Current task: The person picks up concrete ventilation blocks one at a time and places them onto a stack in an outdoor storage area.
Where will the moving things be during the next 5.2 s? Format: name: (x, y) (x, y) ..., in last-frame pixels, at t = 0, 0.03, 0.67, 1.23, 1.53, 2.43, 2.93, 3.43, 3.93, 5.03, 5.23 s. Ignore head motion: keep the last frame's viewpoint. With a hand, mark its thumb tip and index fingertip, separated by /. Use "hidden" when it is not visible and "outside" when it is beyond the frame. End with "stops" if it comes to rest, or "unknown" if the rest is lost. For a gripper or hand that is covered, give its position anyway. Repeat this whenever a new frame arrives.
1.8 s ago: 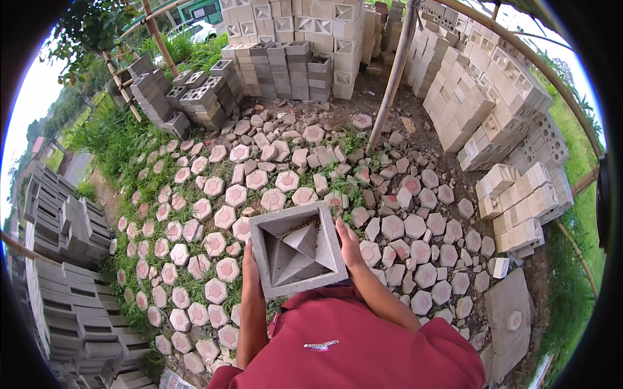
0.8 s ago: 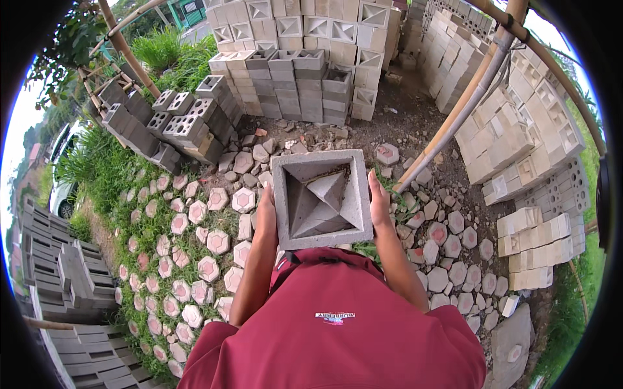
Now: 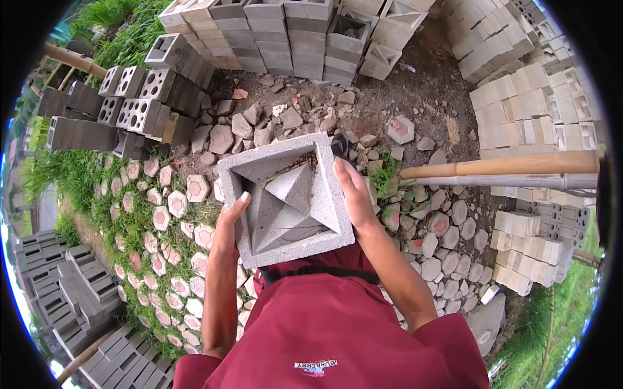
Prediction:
gray concrete ventilation block with pyramid pattern: (286, 199) (288, 178) (353, 85) (345, 79) (355, 61) (347, 29) (348, 32) (349, 24) (349, 24) hidden hidden
left hand: (249, 203)/(258, 200) (254, 193)/(262, 191) (336, 88)/(328, 95) (329, 72)/(321, 84) (308, 74)/(316, 86) (325, 41)/(328, 39) (326, 48)/(329, 45) (321, 59)/(322, 63) (325, 141)/(324, 137) (336, 298)/(328, 289) (315, 324)/(310, 316)
right hand: (338, 174)/(328, 165) (341, 163)/(331, 157) (376, 100)/(378, 91) (366, 96)/(366, 94) (374, 69)/(374, 67) (365, 37)/(365, 35) (364, 37)/(365, 35) (353, 25)/(350, 19) (323, 88)/(320, 88) (267, 259)/(267, 258) (250, 302)/(249, 301)

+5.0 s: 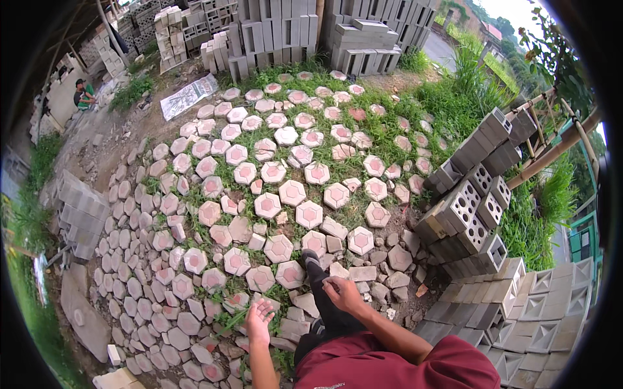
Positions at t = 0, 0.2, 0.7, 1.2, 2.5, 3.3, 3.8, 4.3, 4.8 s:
left hand: (253, 303)/(262, 299) (241, 270)/(249, 268) (220, 220)/(228, 219) (175, 170)/(181, 174) (107, 160)/(112, 160) (87, 166)/(91, 167) (71, 158)/(74, 158) (69, 157)/(72, 156) (65, 153)/(68, 153)
right hand: (326, 285)/(325, 282) (300, 241)/(300, 239) (248, 196)/(247, 194) (201, 141)/(202, 141) (118, 138)/(119, 139) (90, 146)/(92, 147) (81, 141)/(82, 142) (75, 143)/(76, 143) (73, 141)/(74, 142)

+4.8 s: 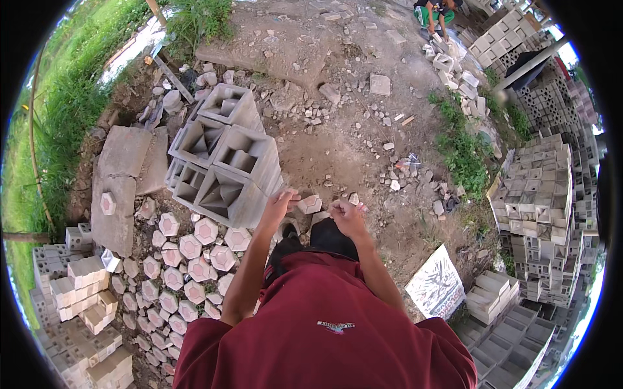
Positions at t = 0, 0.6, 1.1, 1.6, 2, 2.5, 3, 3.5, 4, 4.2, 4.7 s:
gray concrete ventilation block with curved dividers: (226, 103) (226, 103) (226, 103) (226, 103) (226, 103) (229, 113) (225, 114) (246, 80) (312, 110) (340, 130) (361, 242)
left hand: (288, 191)/(295, 193) (306, 144)/(313, 146) (258, 103)/(261, 106) (241, 111)/(253, 114) (241, 127)/(238, 123) (252, 131)/(247, 129) (245, 133)/(240, 133) (263, 102)/(255, 102) (335, 127)/(326, 133) (364, 144)/(355, 150) (388, 243)/(377, 246)
right hand: (332, 207)/(331, 204) (340, 140)/(338, 139) (306, 79)/(307, 79) (242, 66)/(242, 69) (211, 88)/(215, 90) (207, 117)/(214, 121) (203, 118)/(213, 126) (221, 82)/(229, 90) (274, 117)/(283, 126) (301, 143)/(312, 149) (322, 257)/(333, 254)

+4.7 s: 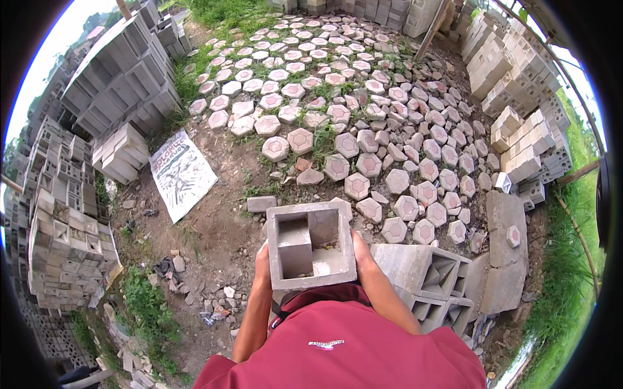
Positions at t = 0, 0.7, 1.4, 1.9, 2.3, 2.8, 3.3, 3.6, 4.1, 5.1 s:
gray concrete ventilation block with curved dividers: (311, 245) (324, 80) (346, 16) (362, 3) outside outside outside outside outside outside
left hand: (270, 241)/(282, 237) (283, 84)/(297, 88) (317, 18)/(326, 23) (338, 5)/(344, 8) outside outside outside outside outside outside
right hand: (349, 225)/(334, 228) (356, 89)/(343, 91) (370, 25)/(359, 29) (382, 14)/(373, 15) (382, 6)/(374, 7) (391, 0)/(385, 1) outside outside outside outside/(406, 1)

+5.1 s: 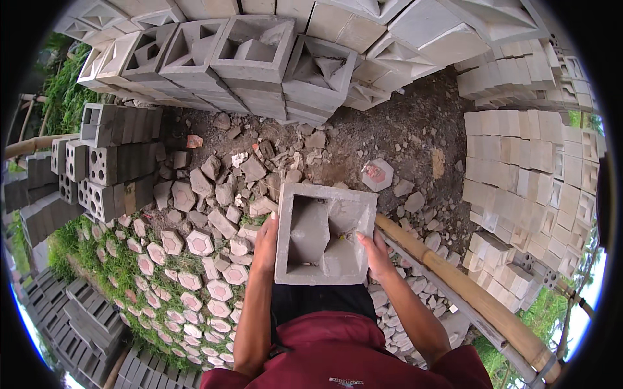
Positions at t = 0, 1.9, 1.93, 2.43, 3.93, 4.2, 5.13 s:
gray concrete ventilation block with curved dividers: (326, 234) (325, 39) (325, 39) (324, 42) (178, 235) (178, 235) hidden
left hand: (275, 216)/(289, 219) (265, 97)/(284, 83) (265, 96)/(284, 83) (267, 98)/(282, 91) (279, 308)/(278, 295) (277, 331)/(276, 318) (263, 388)/(258, 383)
right hand: (360, 235)/(360, 221) (346, 73)/(348, 73) (345, 73)/(348, 73) (343, 69)/(345, 71) (239, 272)/(232, 267) (227, 306)/(221, 301) (225, 387)/(226, 387)

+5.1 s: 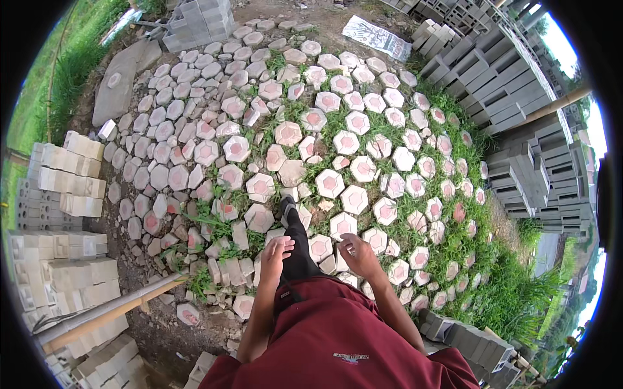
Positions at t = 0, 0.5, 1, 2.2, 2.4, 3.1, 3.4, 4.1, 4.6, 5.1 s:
left hand: (281, 238)/(289, 238) (240, 91)/(249, 93) (247, 27)/(252, 30) outside outside outside outside outside outside outside
right hand: (343, 248)/(345, 238) (307, 103)/(309, 100) (289, 26)/(290, 25) outside outside outside outside outside outside outside

